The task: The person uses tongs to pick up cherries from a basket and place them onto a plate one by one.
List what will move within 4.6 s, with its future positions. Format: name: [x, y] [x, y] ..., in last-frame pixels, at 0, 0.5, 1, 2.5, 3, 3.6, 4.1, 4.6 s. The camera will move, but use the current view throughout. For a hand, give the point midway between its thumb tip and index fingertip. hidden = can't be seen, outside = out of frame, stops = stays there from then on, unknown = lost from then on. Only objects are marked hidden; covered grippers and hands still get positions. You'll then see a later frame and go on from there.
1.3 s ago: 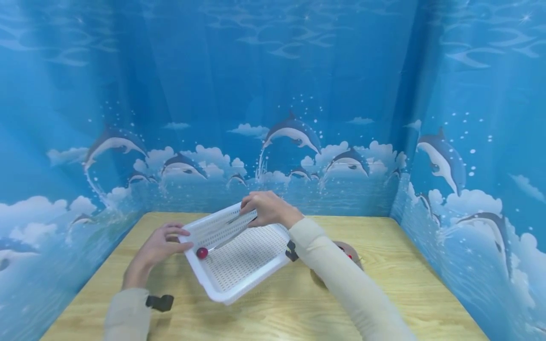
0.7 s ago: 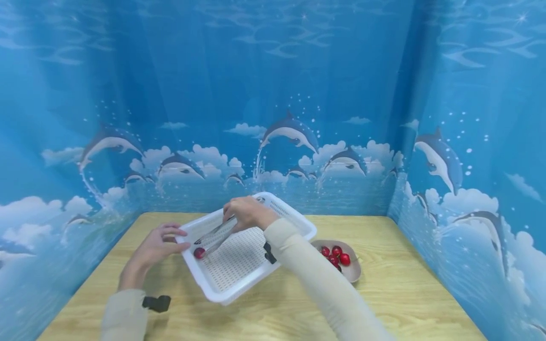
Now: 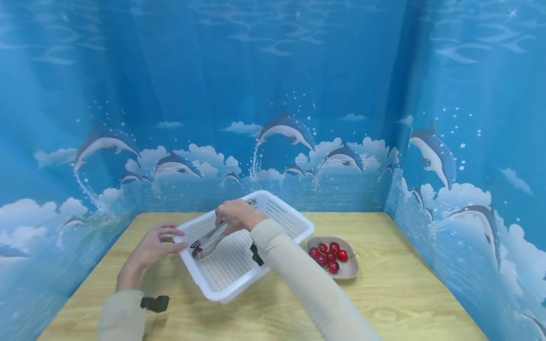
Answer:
metal tongs: [219, 230] [220, 230] [222, 224] [236, 220] [256, 221] [272, 220] [287, 218] [302, 219]
dark red cherry: [197, 252] [198, 253] [199, 246] [206, 241] [224, 239] [238, 234] [251, 230] [265, 227]
right hand: [218, 231] [219, 232] [220, 226] [241, 221] [261, 221] [275, 220] [289, 219] [304, 220]

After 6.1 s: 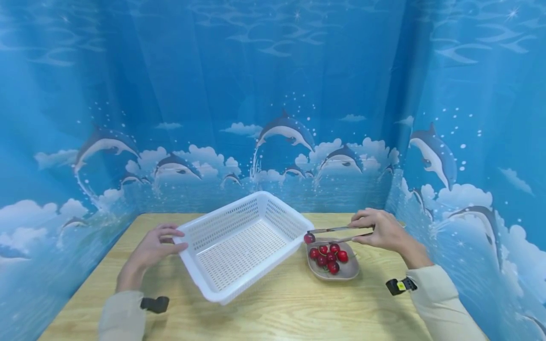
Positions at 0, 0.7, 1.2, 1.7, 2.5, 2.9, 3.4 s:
metal tongs: [350, 233] [356, 247] [355, 252] [356, 247] [371, 228] [368, 233] [370, 237]
dark red cherry: [310, 239] [316, 255] [318, 264] [319, 270] stops
right hand: [349, 235] [355, 248] [354, 254] [356, 248] [368, 228] [367, 234] [370, 240]

